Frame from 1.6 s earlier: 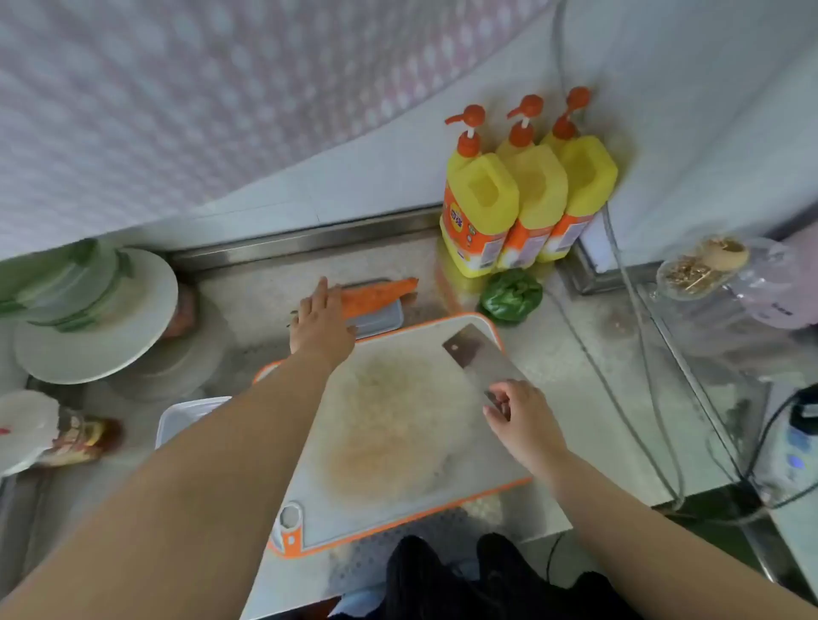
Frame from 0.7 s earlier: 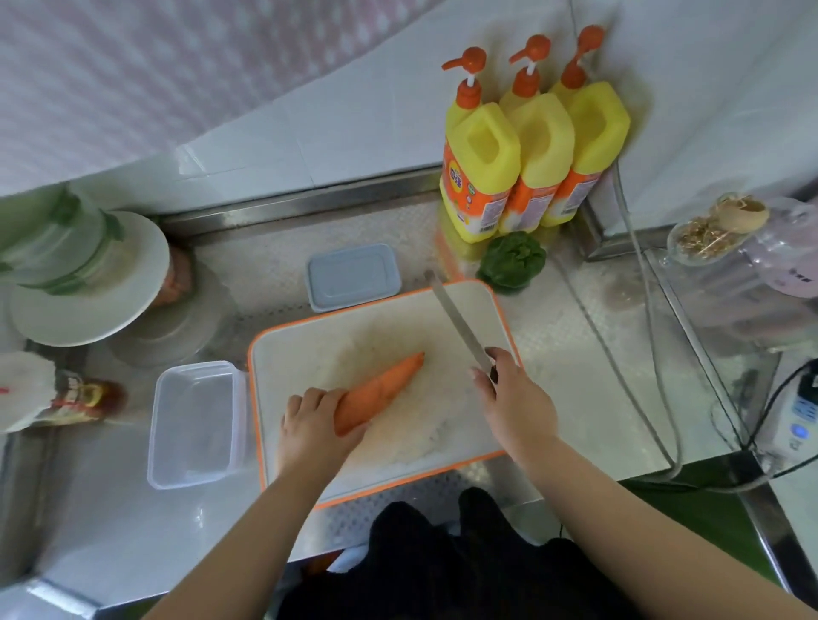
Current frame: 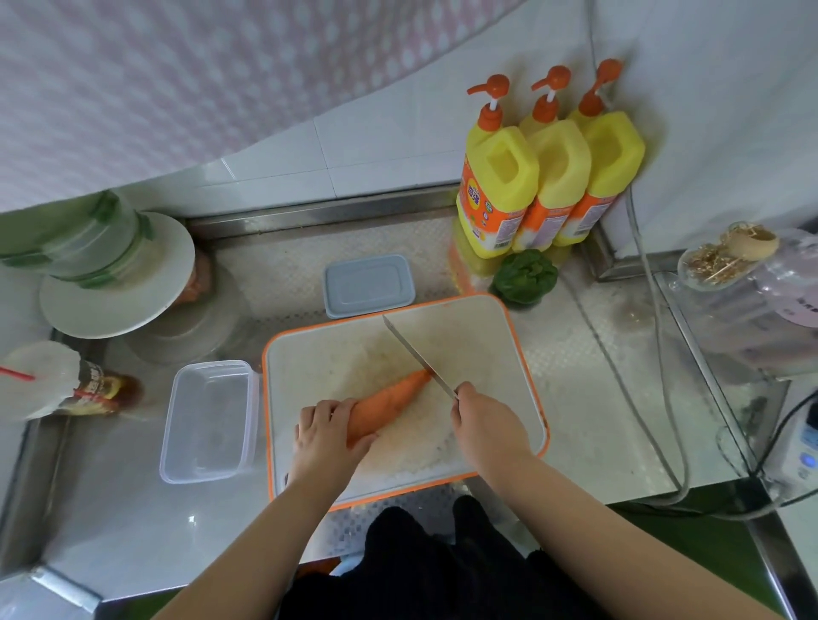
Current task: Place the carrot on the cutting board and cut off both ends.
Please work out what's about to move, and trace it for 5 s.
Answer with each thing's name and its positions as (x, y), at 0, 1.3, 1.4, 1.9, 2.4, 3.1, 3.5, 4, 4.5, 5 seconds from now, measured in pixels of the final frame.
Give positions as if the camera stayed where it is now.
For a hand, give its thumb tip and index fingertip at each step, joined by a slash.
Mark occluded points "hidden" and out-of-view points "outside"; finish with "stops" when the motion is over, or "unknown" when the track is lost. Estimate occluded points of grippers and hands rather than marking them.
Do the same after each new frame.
orange carrot: (376, 409) (362, 428) (353, 423) (349, 416) (350, 420) (351, 418) stops
steel cleaver: (423, 362) (452, 355) (445, 358) (405, 367) (375, 384) (372, 381) (369, 375) (365, 371) (369, 371) (426, 383)
carrot top with stem: hidden hidden hidden hidden hidden hidden hidden hidden (412, 387) (451, 383)
left hand: (373, 426)/(354, 396) (337, 412)/(373, 385) (354, 391)/(337, 351) (364, 422)/(334, 395) (363, 426)/(339, 402) (362, 425)/(338, 401) (362, 425)/(338, 401) stops
right hand: (458, 398)/(461, 405) (480, 388)/(487, 399) (474, 393)/(482, 403) (440, 401)/(443, 402) (415, 415)/(419, 419) (422, 417)/(419, 417) (428, 415)/(419, 414) (427, 411)/(414, 406) (423, 415)/(416, 406) (460, 416)/(468, 431)

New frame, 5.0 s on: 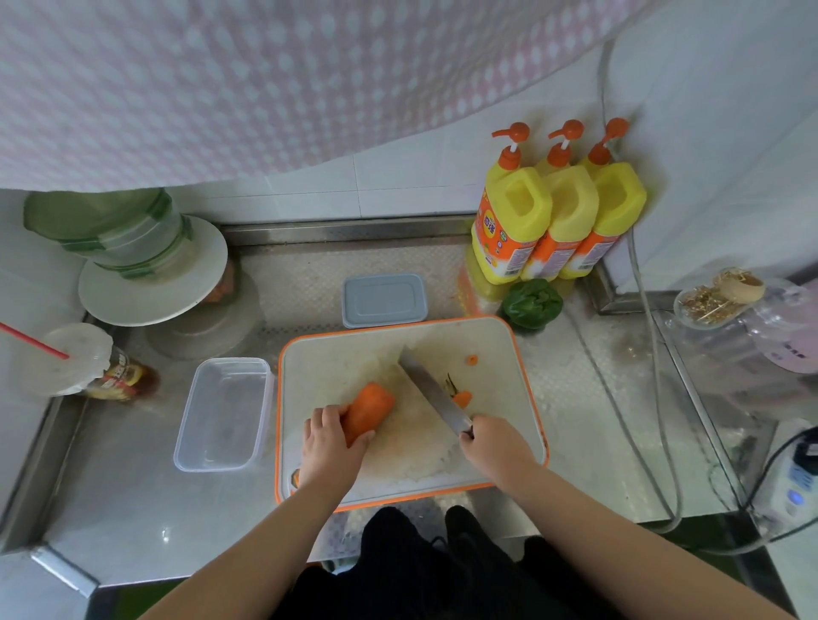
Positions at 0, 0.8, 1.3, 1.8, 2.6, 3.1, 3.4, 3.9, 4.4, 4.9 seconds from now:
orange carrot: (359, 418) (375, 423) (371, 425) (383, 411) (383, 411) (382, 411) (378, 408) (375, 407) stops
steel cleaver: (435, 394) (431, 386) (432, 389) (389, 395) (388, 397) (383, 397) (375, 392) (368, 386) (366, 386) (361, 380)
carrot top with stem: (459, 395) (486, 360) stops
left hand: (367, 425)/(342, 406) (385, 431)/(361, 398) (335, 467)/(330, 453) (357, 450)/(346, 436) (357, 448)/(343, 437) (356, 449)/(344, 440) (354, 448)/(342, 441) (350, 442)/(339, 436) stops
right hand: (465, 428)/(473, 442) (459, 420)/(463, 413) (457, 425)/(460, 431) (423, 429)/(436, 446) (420, 427)/(430, 441) (435, 435)/(427, 435) (427, 431)/(420, 427) (423, 429)/(414, 423) (417, 427)/(411, 422) (414, 416)/(409, 407)

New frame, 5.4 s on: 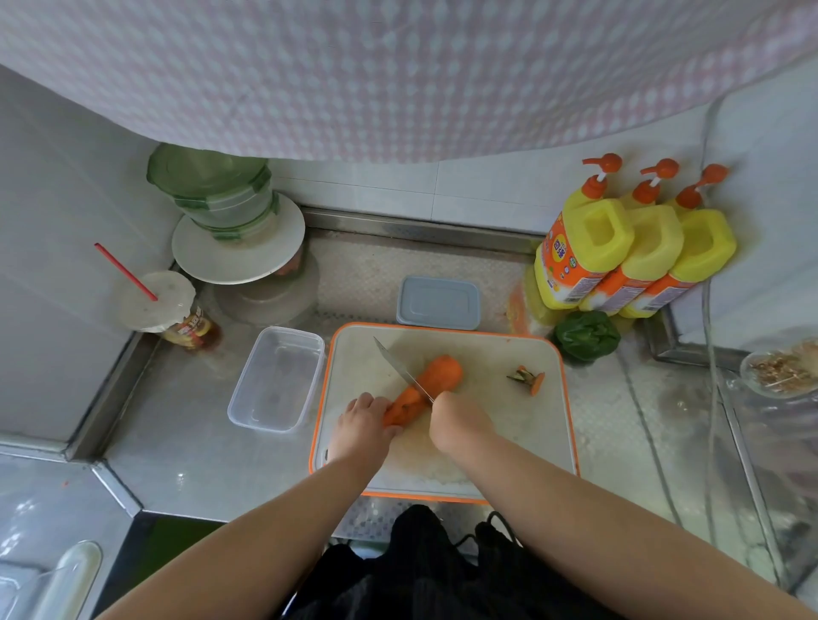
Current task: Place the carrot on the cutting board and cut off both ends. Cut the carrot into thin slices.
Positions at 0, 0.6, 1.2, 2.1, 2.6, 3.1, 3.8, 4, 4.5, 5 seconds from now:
orange carrot: (412, 400) (409, 398) (406, 399) (376, 364) (378, 352) (375, 350) (375, 350) (375, 350) (417, 422) (426, 420)
steel cleaver: (406, 373) (403, 371) (405, 370) (482, 379) (500, 374) (559, 374) (509, 379) (497, 379) (472, 408) (442, 416)
thick carrot chunk: hidden hidden (469, 416) (469, 416) (469, 416) (471, 399) (439, 356) stops
left hand: (399, 416)/(392, 401) (396, 413)/(392, 406) (392, 411)/(390, 402) (374, 371)/(364, 357) (382, 357)/(371, 323) (473, 412)/(471, 367) (452, 355)/(437, 319) (376, 355)/(369, 325) (403, 429)/(408, 408) (427, 410)/(420, 419)
right hand: (451, 420)/(447, 411) (442, 409)/(440, 407) (446, 416)/(439, 413) (495, 428)/(505, 445) (507, 422)/(518, 440) (557, 421)/(558, 435) (519, 425)/(530, 445) (509, 425)/(522, 445) (497, 440)/(495, 436) (463, 444)/(473, 464)

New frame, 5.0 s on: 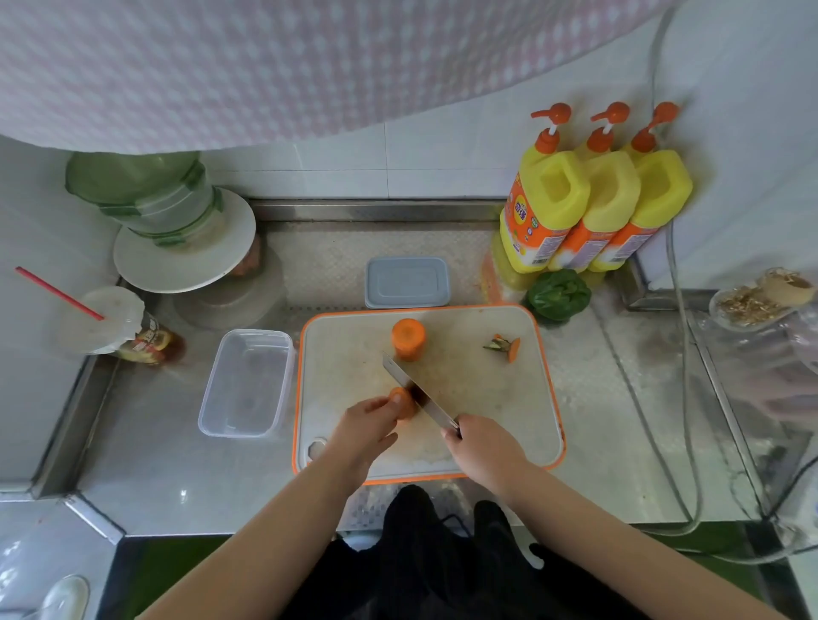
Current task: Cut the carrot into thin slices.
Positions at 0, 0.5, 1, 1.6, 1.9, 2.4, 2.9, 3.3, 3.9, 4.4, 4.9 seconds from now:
steel cleaver: (421, 396) (419, 389) (413, 388) (414, 381) (414, 377) (414, 375) (408, 378) (407, 375) (420, 390) (413, 377) (407, 378)
left hand: (402, 392)/(397, 402) (416, 395)/(415, 414) (418, 403)/(415, 412) (418, 398)/(417, 413) (415, 398)/(413, 410) (415, 399)/(411, 413) (414, 398)/(413, 412) stops
right hand: (445, 421)/(457, 439) (451, 413)/(455, 423) (447, 413)/(451, 422) (444, 415)/(449, 433) (445, 419)/(457, 442) (445, 420)/(457, 444) (442, 421)/(451, 444) (443, 421)/(450, 441) (456, 435)/(457, 438) (446, 419)/(453, 437) (442, 423)/(445, 432)

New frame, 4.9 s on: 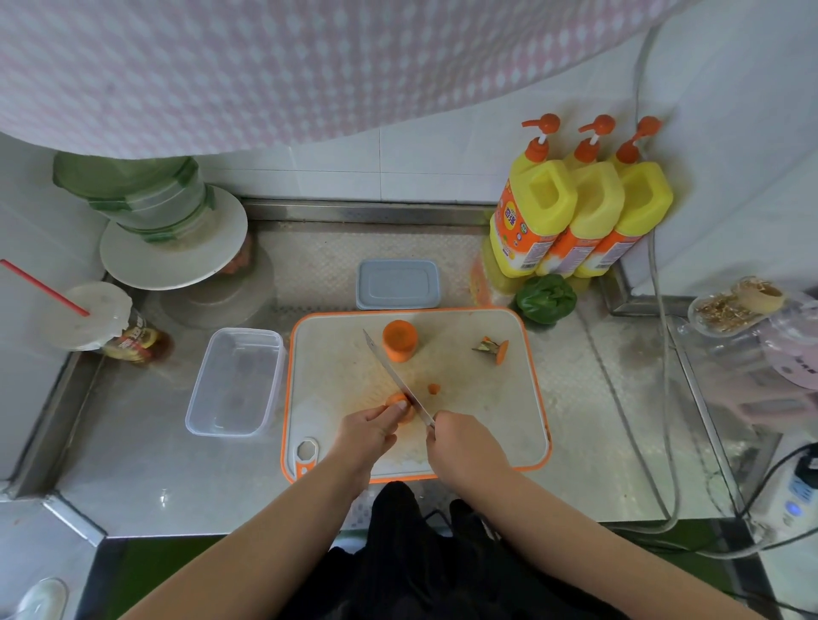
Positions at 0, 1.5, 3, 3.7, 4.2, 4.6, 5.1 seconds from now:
orange carrot: (401, 407) (398, 402) (396, 401) (397, 406) (392, 407) (380, 422) (384, 413)
steel cleaver: (397, 378) (412, 400) (412, 400) (426, 397) (443, 384) (416, 399) (410, 400)
left hand: (405, 400)/(407, 410) (406, 395)/(403, 372) (405, 396)/(397, 368) (411, 404)/(404, 393) (381, 399)/(379, 388) (357, 394)/(356, 408) (381, 412)/(372, 397)
right hand: (432, 423)/(434, 432) (412, 423)/(437, 442) (434, 431)/(438, 429) (455, 426)/(453, 388) (466, 418)/(462, 403) (454, 421)/(463, 435) (442, 422)/(455, 437)

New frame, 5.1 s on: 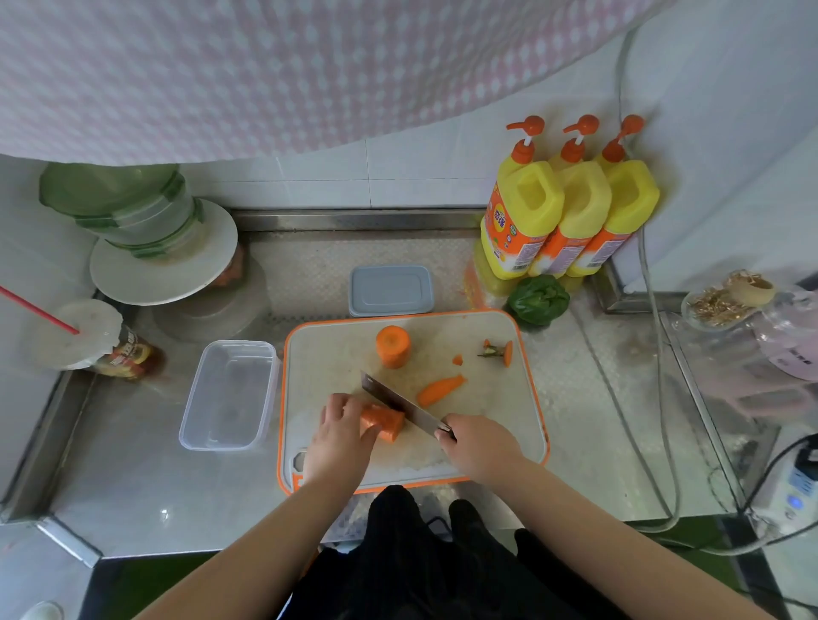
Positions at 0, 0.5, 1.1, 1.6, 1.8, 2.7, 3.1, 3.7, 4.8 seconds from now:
steel cleaver: (405, 407) (404, 409) (390, 408) (383, 399) (373, 391) (388, 394) (395, 411) (395, 397) (389, 403)
left hand: (376, 419)/(367, 404) (392, 426)/(390, 423) (394, 419)/(390, 424) (387, 420)/(389, 420) (388, 419)/(389, 421) (386, 421)/(387, 422) (389, 420)/(386, 421) (389, 416)/(386, 419) (385, 422)/(387, 421)
right hand: (438, 427)/(451, 442) (439, 430)/(451, 446) (432, 433)/(431, 436) (437, 432)/(428, 430) (431, 426)/(421, 425) (425, 429)/(429, 431) (423, 439)/(433, 440) (430, 433)/(433, 440) (429, 444)/(425, 439)

